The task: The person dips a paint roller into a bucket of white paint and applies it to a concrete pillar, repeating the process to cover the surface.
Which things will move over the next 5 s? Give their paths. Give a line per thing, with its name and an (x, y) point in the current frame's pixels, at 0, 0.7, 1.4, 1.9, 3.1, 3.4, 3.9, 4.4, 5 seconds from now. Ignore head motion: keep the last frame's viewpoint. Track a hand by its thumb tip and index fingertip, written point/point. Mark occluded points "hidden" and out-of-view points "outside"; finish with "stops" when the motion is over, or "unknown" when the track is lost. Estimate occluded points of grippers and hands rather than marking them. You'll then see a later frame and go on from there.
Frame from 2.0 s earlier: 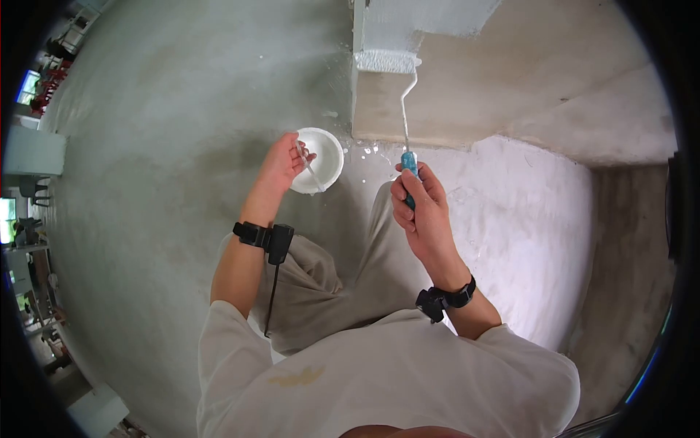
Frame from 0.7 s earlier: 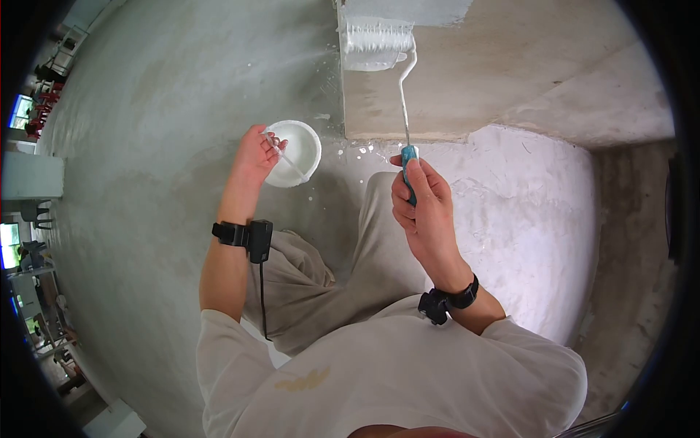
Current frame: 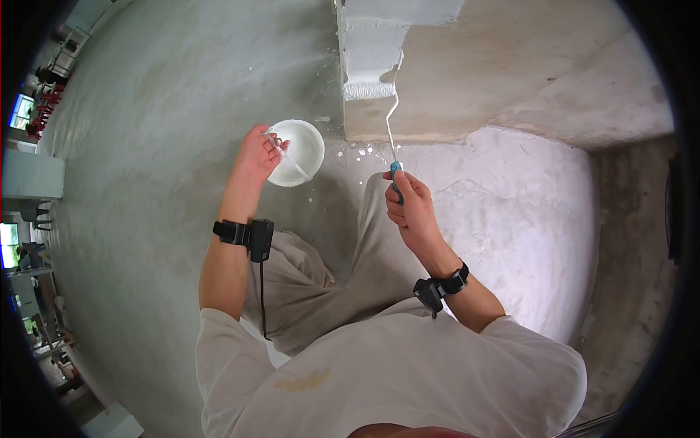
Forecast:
paint roller with blue handle: (388, 118) (394, 102) (407, 90) (390, 126) (455, 82) (454, 82) (424, 127) (415, 109) (426, 69)
right hand: (401, 173)/(388, 180) (405, 159)/(391, 167) (422, 156)/(403, 160) (397, 166)/(387, 172) (473, 154)/(450, 155) (472, 154)/(448, 156) (432, 171)/(421, 177) (426, 165)/(412, 172) (439, 145)/(415, 148)

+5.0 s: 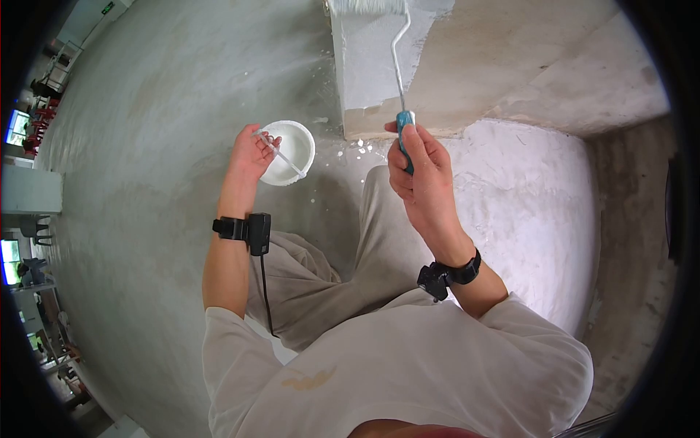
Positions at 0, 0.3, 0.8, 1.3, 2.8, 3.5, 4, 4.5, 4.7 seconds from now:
paint roller with blue handle: (396, 60) (385, 102) (373, 129) (371, 132) (372, 127) (367, 141) (369, 144) (369, 136) (369, 134)
right hand: (414, 128)/(392, 133) (399, 153)/(386, 161) (380, 148)/(373, 156) (376, 140)/(380, 142) (382, 129)/(380, 132) (374, 141)/(378, 140) (374, 144)/(378, 144) (377, 138)/(379, 138) (376, 138)/(382, 137)

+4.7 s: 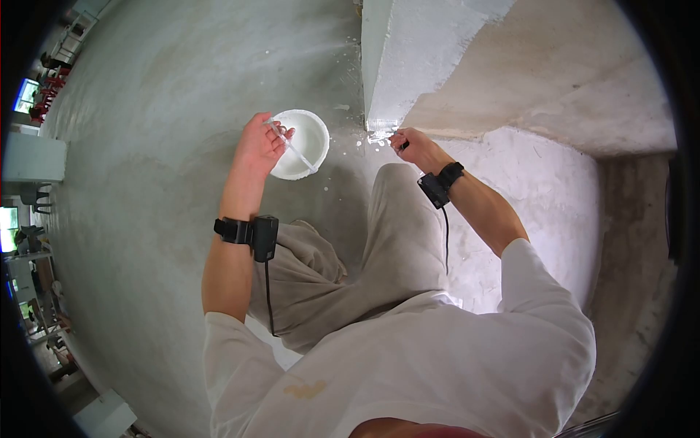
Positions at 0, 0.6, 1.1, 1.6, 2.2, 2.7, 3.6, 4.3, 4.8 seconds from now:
paint roller with blue handle: (388, 129) (387, 132) (388, 137) (424, 119) (440, 119) (426, 130) (407, 129) (405, 134) (349, 164)
left hand: (267, 115)/(279, 124) (270, 115)/(280, 124) (269, 113)/(280, 123) (270, 114)/(279, 124) (268, 114)/(281, 122) (270, 114)/(281, 124) (274, 113)/(285, 123) (274, 113)/(285, 124) (287, 108)/(294, 123)
right hand: (395, 135)/(402, 134) (395, 133)/(400, 134) (399, 138)/(394, 142) (437, 137)/(428, 142) (455, 146)/(444, 152) (433, 143)/(428, 148) (417, 135)/(413, 139) (425, 151)/(417, 157) (393, 194)/(382, 206)

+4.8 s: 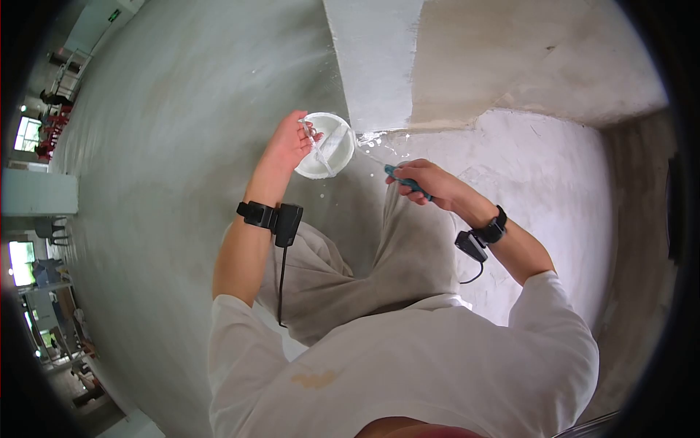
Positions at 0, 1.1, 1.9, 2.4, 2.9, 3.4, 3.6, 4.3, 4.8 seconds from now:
paint roller with blue handle: (361, 151) (362, 147) (376, 150) (407, 132) (455, 75) (458, 64) (456, 70) (456, 65) (460, 52)
right hand: (400, 171)/(392, 183) (398, 186)/(403, 178) (418, 194)/(423, 184) (436, 180)/(435, 180) (482, 149)/(461, 149) (485, 137)/(460, 137) (483, 140)/(460, 140) (480, 134)/(457, 135) (485, 126)/(457, 125)

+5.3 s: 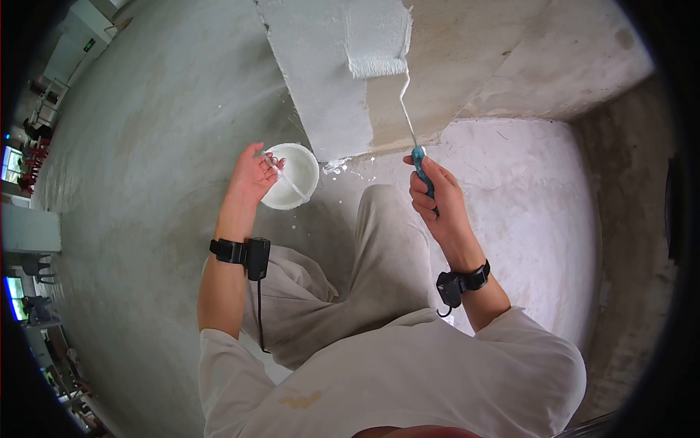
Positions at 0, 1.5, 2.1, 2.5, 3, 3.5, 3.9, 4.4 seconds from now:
paint roller with blue handle: (401, 100) (427, 27) outside hidden hidden outside hidden outside
right hand: (429, 160)/(411, 164) (454, 88)/(419, 90) (484, 49)/(472, 78) outside/(511, 27) outside (529, 39)/(512, 65) outside (529, 22)/(512, 48)

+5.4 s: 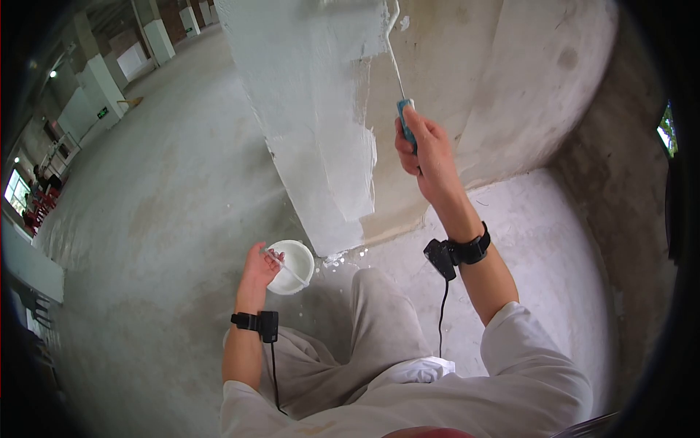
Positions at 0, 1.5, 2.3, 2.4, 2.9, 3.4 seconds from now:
paint roller with blue handle: (392, 53) hidden (382, 177) (381, 184) (374, 204) (372, 210)

